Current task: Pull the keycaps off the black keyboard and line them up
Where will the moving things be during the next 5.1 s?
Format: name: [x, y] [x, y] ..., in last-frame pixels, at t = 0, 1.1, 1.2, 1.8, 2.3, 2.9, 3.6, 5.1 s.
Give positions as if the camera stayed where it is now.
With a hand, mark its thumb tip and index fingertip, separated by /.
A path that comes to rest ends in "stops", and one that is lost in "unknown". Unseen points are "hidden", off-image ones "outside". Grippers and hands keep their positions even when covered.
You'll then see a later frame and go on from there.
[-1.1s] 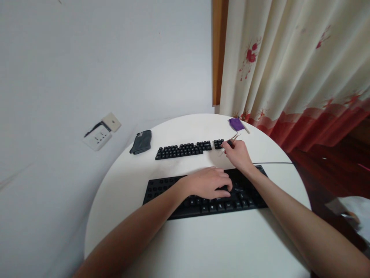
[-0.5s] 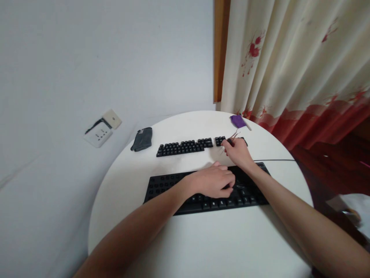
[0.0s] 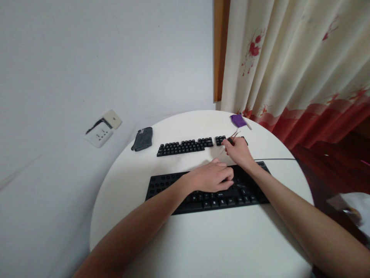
wire keycap puller with black handle: [231, 141] [232, 140] [232, 140] [225, 145] [227, 143] [229, 143] [236, 137] [238, 136]
wide black keycap: hidden [216, 155] [215, 152] [215, 151] [214, 151] [211, 149] [210, 149] [209, 147]
left hand: [232, 184]/[227, 183] [214, 156]/[215, 160] [213, 153]/[216, 151] [214, 151]/[212, 152] [216, 156]/[216, 146] [212, 151]/[213, 147] [213, 151]/[213, 149] [209, 145]/[210, 138]
right hand: [224, 141]/[222, 145] [225, 139]/[223, 144] [225, 139]/[223, 145] [217, 146]/[216, 152] [215, 143]/[217, 149] [220, 142]/[219, 149] [229, 134]/[225, 142] [230, 132]/[226, 140]

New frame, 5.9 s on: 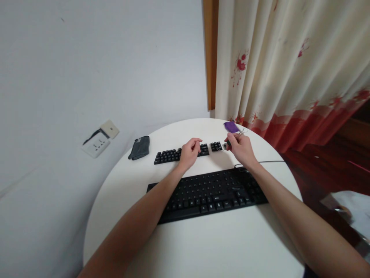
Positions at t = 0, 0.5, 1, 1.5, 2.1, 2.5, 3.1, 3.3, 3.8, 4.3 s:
wire keycap puller with black handle: [230, 141] [260, 135] [267, 173] [259, 175] [263, 173] [262, 164] [244, 166] [245, 165] [260, 164] [261, 165]
small black keycap: hidden hidden hidden hidden hidden [249, 170] [231, 166] [231, 164] [225, 150] [226, 148]
left hand: [199, 142]/[203, 142] [201, 144]/[204, 143] [202, 144]/[206, 143] [202, 144]/[206, 143] [204, 146]/[207, 146] [226, 161]/[229, 159] [236, 176]/[236, 172] [234, 176]/[236, 170] [228, 154]/[230, 153] [229, 150]/[230, 151]
right hand: [227, 133]/[225, 142] [262, 126]/[258, 134] [259, 166]/[258, 173] [250, 171]/[250, 178] [256, 167]/[254, 177] [255, 156]/[251, 165] [237, 162]/[233, 168] [240, 160]/[236, 169] [255, 157]/[250, 166] [255, 157]/[249, 166]

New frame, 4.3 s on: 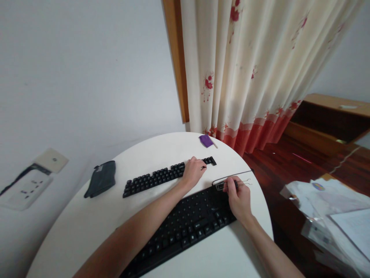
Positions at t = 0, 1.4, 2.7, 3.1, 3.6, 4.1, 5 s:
wire keycap puller with black handle: [235, 185] [248, 181] [237, 175] [227, 172] [226, 175] [232, 174] [233, 176]
small black keycap: hidden hidden [228, 182] [217, 176] [216, 176] [207, 164] [208, 166]
left hand: [206, 168]/[208, 169] [207, 168]/[207, 162] [213, 173]/[216, 172] [217, 179]/[218, 175] [218, 186]/[219, 175] [211, 165]/[211, 163] [211, 168]/[210, 162]
right hand: [229, 178]/[225, 186] [240, 176]/[236, 183] [230, 169]/[228, 178] [221, 168]/[218, 175] [220, 171]/[217, 177] [226, 168]/[223, 175] [227, 169]/[224, 176]

